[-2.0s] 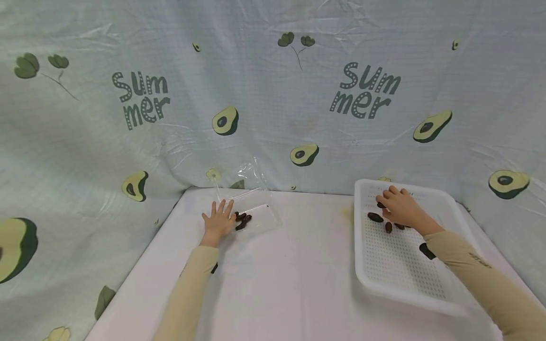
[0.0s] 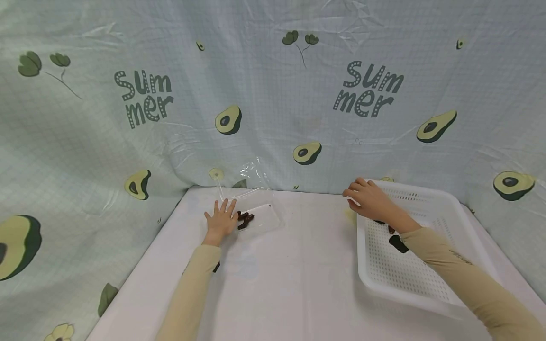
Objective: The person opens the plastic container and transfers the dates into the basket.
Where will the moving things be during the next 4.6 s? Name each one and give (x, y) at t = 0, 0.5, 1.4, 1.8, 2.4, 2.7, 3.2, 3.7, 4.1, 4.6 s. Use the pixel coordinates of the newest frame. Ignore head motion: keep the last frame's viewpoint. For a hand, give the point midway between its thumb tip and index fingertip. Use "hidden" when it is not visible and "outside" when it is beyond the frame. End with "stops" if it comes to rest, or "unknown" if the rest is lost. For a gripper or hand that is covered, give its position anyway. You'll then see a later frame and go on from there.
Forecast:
dark brown date: (249, 218) (249, 218) (249, 218) (249, 218) (252, 217) (252, 218) (252, 215) (265, 207) (286, 204) (325, 204)
right hand: (342, 199) (303, 201) (247, 215) (246, 219) (246, 219) (247, 218) (248, 216) (260, 208) (282, 205) (320, 205)

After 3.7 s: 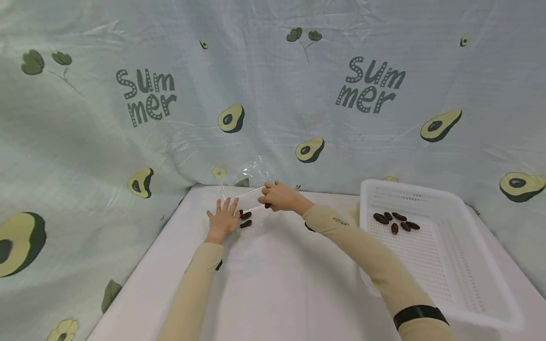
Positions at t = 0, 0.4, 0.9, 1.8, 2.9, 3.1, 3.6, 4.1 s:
dark brown date: (268, 205) (290, 201) (329, 200) (396, 201) (395, 219) (391, 229) stops
right hand: (264, 205) (286, 202) (324, 201) (390, 203) (387, 218) (385, 217) (385, 215) (362, 200)

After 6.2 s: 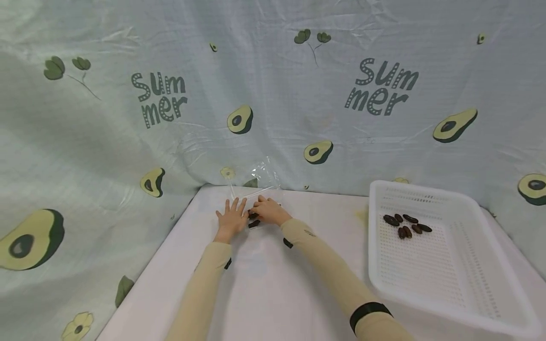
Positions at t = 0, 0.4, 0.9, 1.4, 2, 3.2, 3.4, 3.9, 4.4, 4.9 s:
dark brown date: (253, 215) (256, 216) (259, 214) (265, 208) (286, 211) (397, 210) (394, 214) (393, 220) (393, 228) (393, 228)
right hand: (251, 216) (254, 217) (256, 214) (262, 210) (282, 212) (390, 211) (389, 213) (387, 218) (388, 219) (380, 207)

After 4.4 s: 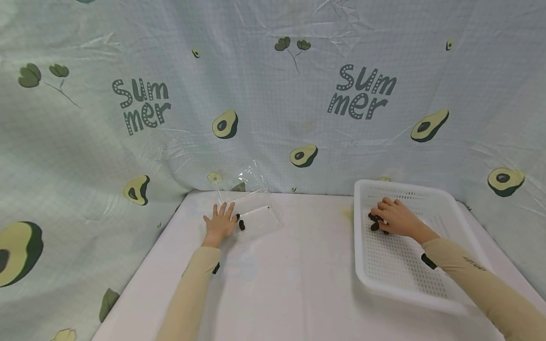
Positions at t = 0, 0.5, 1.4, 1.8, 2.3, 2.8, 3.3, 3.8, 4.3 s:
dark brown date: (238, 217) (238, 217) (238, 217) (238, 217) (238, 217) (238, 217) (246, 221) (251, 220) (257, 214)
right hand: (372, 219) (363, 207) (290, 192) (264, 203) (239, 220) (234, 218) (241, 220) (246, 218) (253, 214)

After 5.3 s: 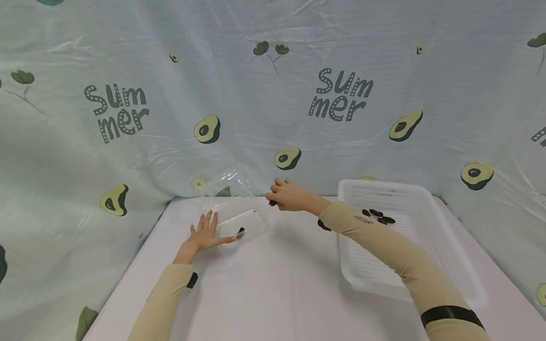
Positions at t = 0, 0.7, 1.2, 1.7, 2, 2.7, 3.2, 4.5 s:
dark brown date: (273, 203) (338, 195) (368, 191) (385, 198) (391, 202) (390, 214) stops
right hand: (270, 201) (335, 195) (364, 192) (382, 199) (389, 202) (387, 200) (367, 192) (286, 195)

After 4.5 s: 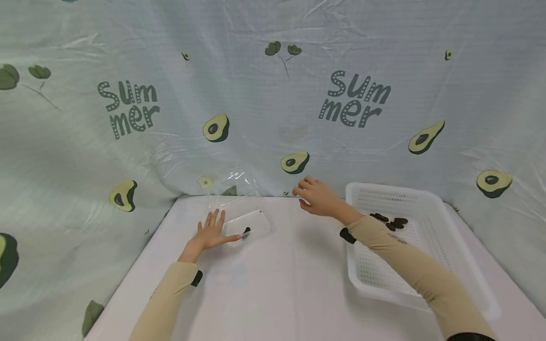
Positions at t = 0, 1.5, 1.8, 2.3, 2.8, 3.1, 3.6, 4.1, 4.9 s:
dark brown date: (247, 232) (247, 232) (245, 230) (244, 230) (247, 217) (256, 207) (294, 201) (342, 216) (404, 232)
right hand: (293, 198) (241, 229) (242, 232) (243, 231) (246, 215) (255, 206) (291, 197) (340, 213) (402, 231)

